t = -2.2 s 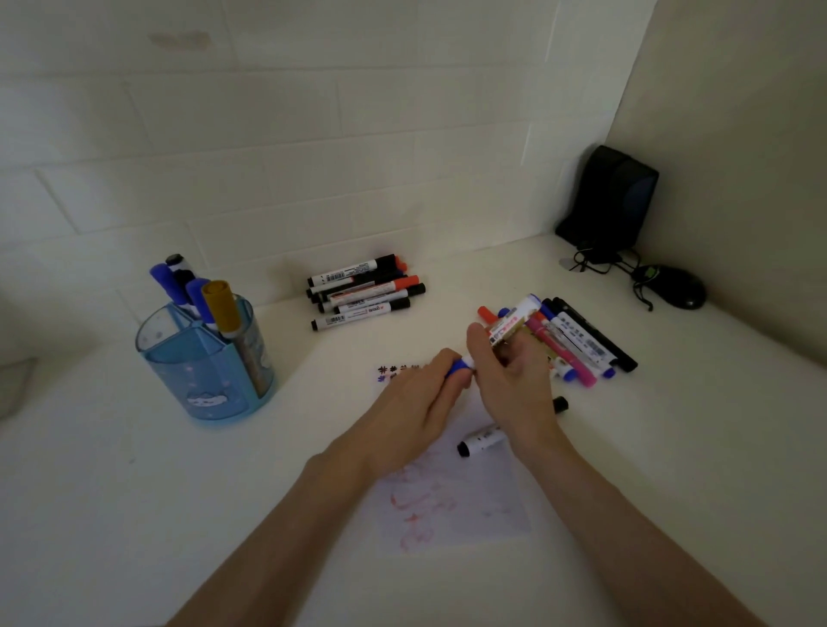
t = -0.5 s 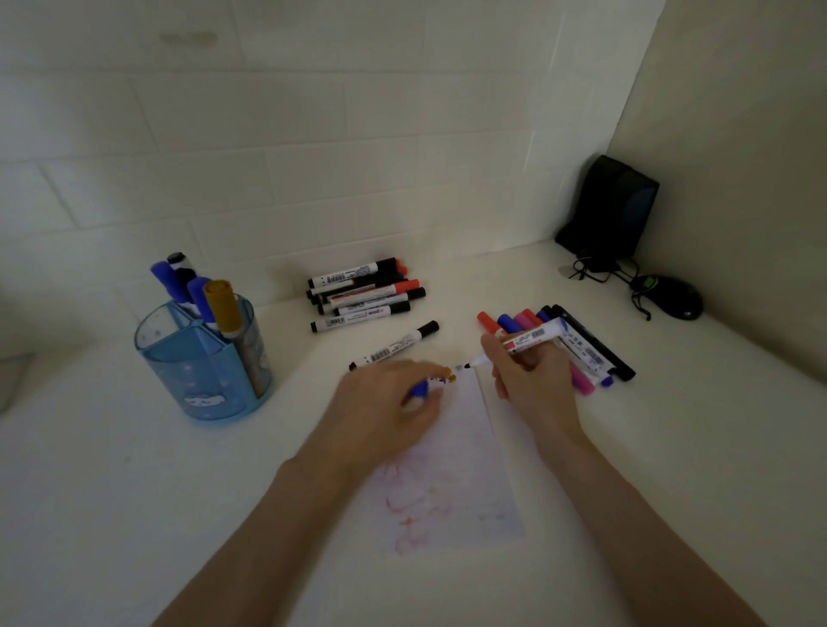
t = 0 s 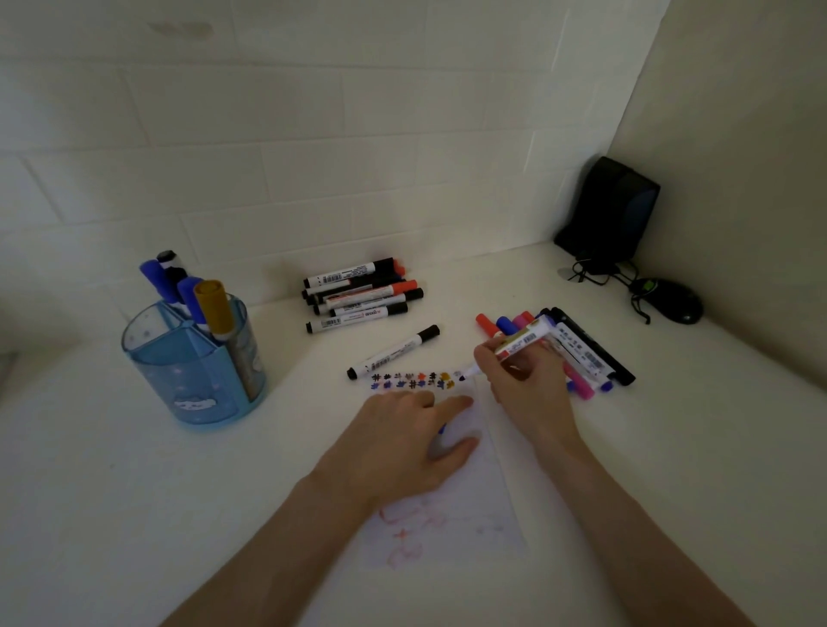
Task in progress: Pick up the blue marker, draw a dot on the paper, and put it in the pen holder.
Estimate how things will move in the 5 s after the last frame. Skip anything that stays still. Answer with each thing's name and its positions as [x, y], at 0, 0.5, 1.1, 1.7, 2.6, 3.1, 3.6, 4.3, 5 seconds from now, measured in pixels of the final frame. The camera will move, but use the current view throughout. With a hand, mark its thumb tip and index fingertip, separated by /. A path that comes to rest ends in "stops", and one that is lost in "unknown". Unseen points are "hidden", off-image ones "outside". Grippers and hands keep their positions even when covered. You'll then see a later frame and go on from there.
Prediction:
blue marker: [512, 346] [518, 351] [513, 353] [526, 351] [470, 358] [467, 363] [464, 370] [245, 304] [200, 249]
blue marker cap: [442, 428] [441, 429] [441, 429] [440, 427] [419, 366] [420, 368] [418, 372] [182, 290] [183, 208]
left hand: [478, 432]/[475, 386] [481, 433]/[476, 385] [479, 434]/[476, 386] [482, 434]/[477, 382] [423, 374]/[431, 355] [424, 375]/[432, 359] [409, 380]/[420, 378] [209, 299]/[206, 280] [173, 226]/[176, 153]
right hand: [482, 348]/[485, 359] [486, 351]/[492, 367] [479, 360]/[487, 370] [493, 351]/[497, 361] [481, 330]/[458, 347] [467, 352]/[474, 343] [452, 361]/[472, 362] [422, 362]/[439, 320] [435, 357]/[443, 329]

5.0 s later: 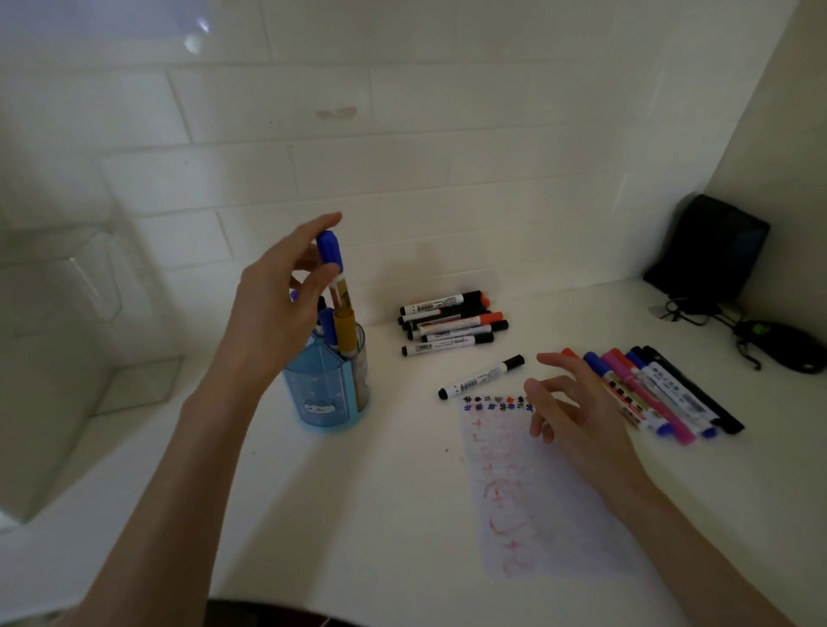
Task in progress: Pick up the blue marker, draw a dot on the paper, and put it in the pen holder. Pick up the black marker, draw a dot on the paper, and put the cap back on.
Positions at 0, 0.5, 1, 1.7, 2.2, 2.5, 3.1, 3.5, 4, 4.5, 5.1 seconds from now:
blue marker: [337, 282] [350, 316] [356, 327] stops
blue marker cap: [329, 249] [349, 305] [354, 314] stops
black-capped white marker: [481, 378] [481, 378] [481, 378] [538, 373] [574, 367] [574, 369] [590, 355] [648, 345] [606, 358] [571, 358] [518, 379]
black marker cap: [514, 362] [514, 362] [514, 362] [506, 365] [520, 395] [522, 400] [541, 393] [477, 365] [436, 402] [451, 411] [452, 408]
left hand: [325, 264]/[334, 210] [340, 285]/[354, 289] [464, 348]/[477, 329] [530, 380]/[526, 370] [518, 396]/[526, 410] [516, 398]/[527, 419] [553, 397]/[548, 413] [482, 366]/[495, 380] [490, 452]/[479, 393] [498, 461]/[484, 397] [498, 460]/[483, 398]
right hand: [528, 386]/[535, 360] [527, 382]/[531, 361] [530, 381]/[534, 364] [544, 383]/[548, 370] [550, 368]/[542, 384] [547, 371]/[541, 383] [546, 367]/[542, 395] [621, 343]/[603, 382] [574, 363]/[561, 384] [537, 360]/[537, 388] [489, 389]/[487, 393]

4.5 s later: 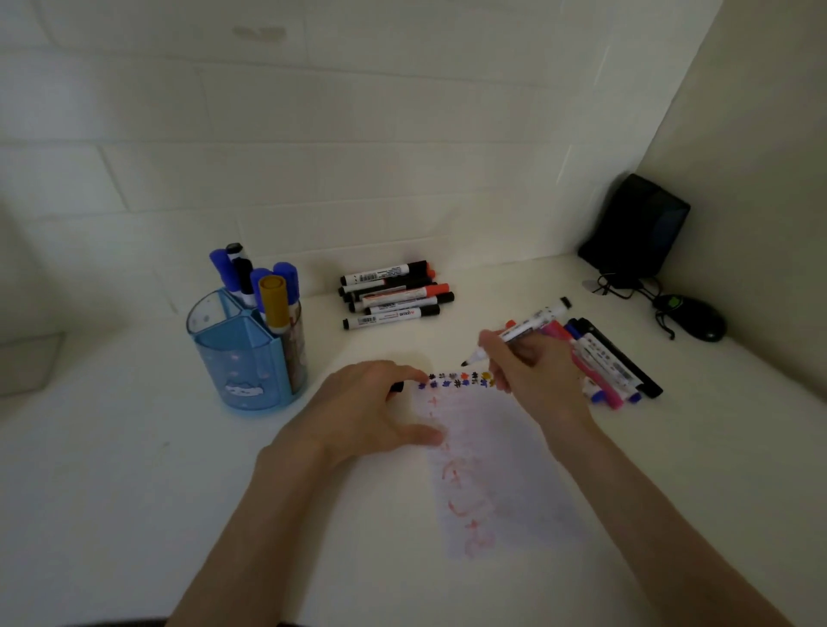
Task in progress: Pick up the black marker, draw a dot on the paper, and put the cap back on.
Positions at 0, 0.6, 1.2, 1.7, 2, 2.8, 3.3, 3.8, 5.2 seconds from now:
black-capped white marker: [519, 330] [467, 352] [469, 353] [497, 344] [496, 338] [472, 349] [468, 365] [482, 371] [472, 375]
black marker cap: [397, 387] [398, 384] [396, 384] [393, 365] [400, 353] [414, 353] [413, 364] [421, 372] [417, 376]
left hand: [447, 437]/[431, 371] [447, 435]/[431, 373] [447, 437]/[429, 372] [417, 383]/[408, 356] [410, 363]/[423, 353] [422, 364]/[430, 351] [416, 365]/[430, 371] [440, 370]/[447, 378] [423, 308]/[457, 319]
right hand: [486, 332]/[484, 361] [437, 362]/[435, 367] [440, 362]/[437, 371] [463, 347]/[463, 342] [456, 339]/[457, 334] [466, 335]/[471, 335] [457, 356]/[473, 364] [481, 364]/[488, 369] [467, 373]/[465, 366]

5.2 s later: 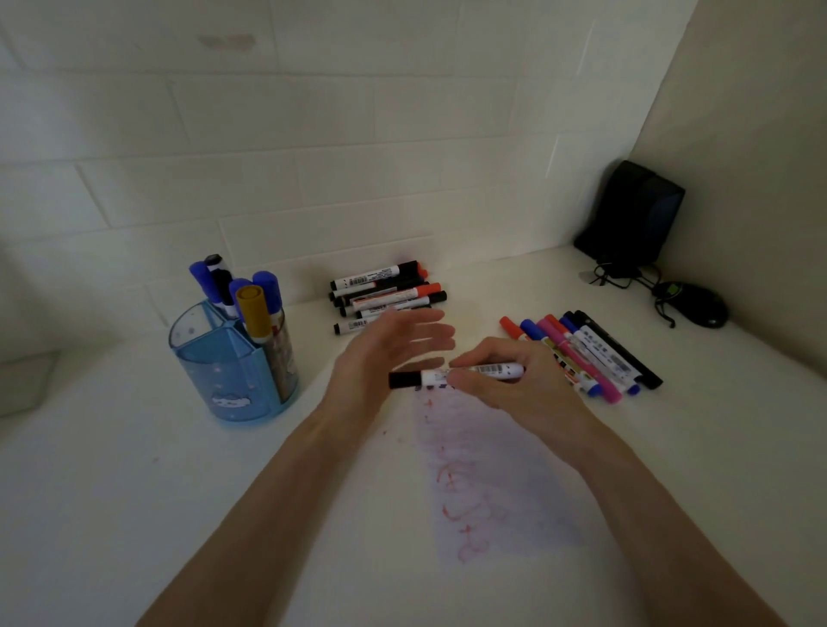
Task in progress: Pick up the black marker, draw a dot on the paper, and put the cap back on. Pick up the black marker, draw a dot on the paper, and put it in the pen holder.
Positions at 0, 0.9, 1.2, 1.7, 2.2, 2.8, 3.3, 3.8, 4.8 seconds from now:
black-capped white marker: [457, 376] [531, 349] [538, 348] [538, 362] [538, 387] stops
black marker cap: [404, 379] [503, 330] [503, 329] hidden hidden hidden hidden hidden [487, 333]
black-capped white marker: [358, 324] [358, 324] [392, 316] [448, 363] [476, 341] [470, 344] [494, 331] [535, 322] [465, 361]
black marker cap: [421, 310] [421, 310] [421, 310] [422, 337] [422, 371] [418, 373] [437, 366] [399, 375] [390, 386]
left hand: [406, 310]/[442, 319] [395, 345]/[404, 322] [353, 324]/[351, 306] [450, 371]/[440, 360] [435, 376]/[430, 383] [431, 375]/[436, 388] [449, 372]/[444, 379] [419, 382]/[412, 372] [436, 417]/[415, 378]
right hand: [454, 374]/[452, 367] [525, 360]/[529, 351] [526, 360]/[529, 341] [458, 360]/[460, 338] [460, 337]/[451, 356] [458, 341]/[446, 351] [440, 343]/[436, 380] [487, 320]/[500, 359] [429, 374]/[430, 378]

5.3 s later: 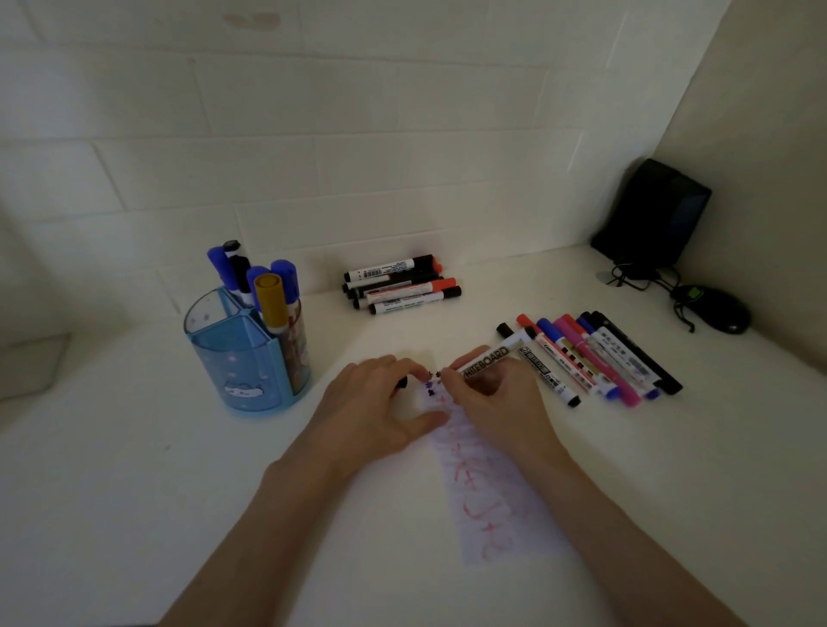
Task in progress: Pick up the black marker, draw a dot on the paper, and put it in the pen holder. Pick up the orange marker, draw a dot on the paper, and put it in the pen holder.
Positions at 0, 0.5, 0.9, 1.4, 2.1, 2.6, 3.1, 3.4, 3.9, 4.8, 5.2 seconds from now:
black-capped white marker: [487, 358] [520, 342] [497, 344] [476, 352] [472, 342] [470, 334] [238, 277] [152, 268] [212, 308] [225, 328] [225, 328]
black marker cap: [402, 381] [396, 358] [407, 365] [412, 359] [414, 368] [410, 352] [196, 232] [110, 213] [211, 290] [218, 297] [218, 297]
orange marker: [411, 291] [411, 291] [411, 291] [411, 291] [411, 291] [411, 291] [411, 291] [411, 291] [411, 291] [415, 291] [428, 300]
orange marker cap: [445, 283] [445, 283] [445, 283] [445, 283] [445, 283] [445, 283] [445, 283] [445, 283] [445, 283] [445, 284] [457, 306]
left hand: [451, 416]/[432, 373] [398, 369]/[413, 354] [410, 374]/[416, 358] [411, 367]/[427, 355] [421, 368]/[427, 379] [424, 358]/[424, 333] [208, 243]/[156, 202] [115, 227]/[74, 187] [211, 306]/[206, 271] [382, 307]/[389, 281] [418, 298]/[418, 285]
right hand: [446, 371]/[445, 375] [473, 344]/[477, 340] [451, 353]/[458, 350] [476, 330]/[459, 349] [460, 333]/[451, 346] [466, 322]/[451, 330] [448, 344]/[440, 329] [419, 368]/[424, 347] [422, 368]/[424, 350] [465, 365]/[460, 348] [464, 359]/[470, 314]

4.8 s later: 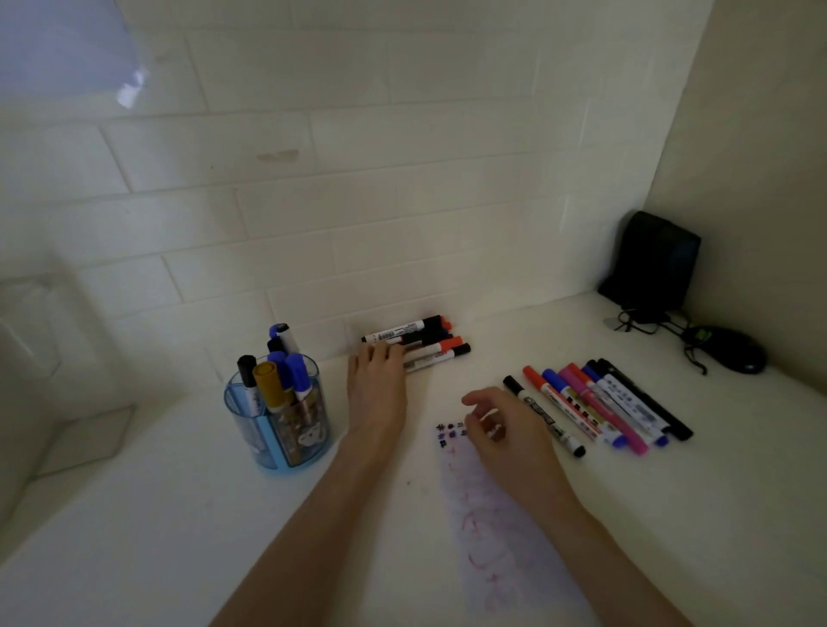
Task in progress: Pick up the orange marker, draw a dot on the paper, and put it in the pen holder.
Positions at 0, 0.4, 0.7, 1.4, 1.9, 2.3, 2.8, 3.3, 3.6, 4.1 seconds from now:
orange marker: [424, 350] [431, 361] [441, 383] [495, 388] [525, 384] [494, 406] [496, 405] [494, 406] [506, 402] [507, 388]
orange marker cap: [451, 343] [458, 364] [459, 378] [462, 415] [412, 409] [420, 432] [420, 438] [420, 438] [420, 435] [426, 423]
left hand: [395, 367]/[400, 343] [421, 359]/[421, 347] [451, 387]/[447, 373] [454, 420]/[450, 440] [410, 414]/[424, 399] [447, 451]/[435, 431] [454, 458]/[442, 423] [454, 459]/[442, 423] [450, 456]/[438, 420] [429, 436]/[427, 419]
right hand: [469, 419]/[463, 403] [468, 414]/[470, 371] [452, 411]/[453, 400] [475, 390]/[469, 409] [500, 392]/[496, 396] [470, 410]/[465, 420] [473, 412]/[469, 420] [473, 414]/[472, 426] [483, 409]/[477, 416] [482, 393]/[477, 391]

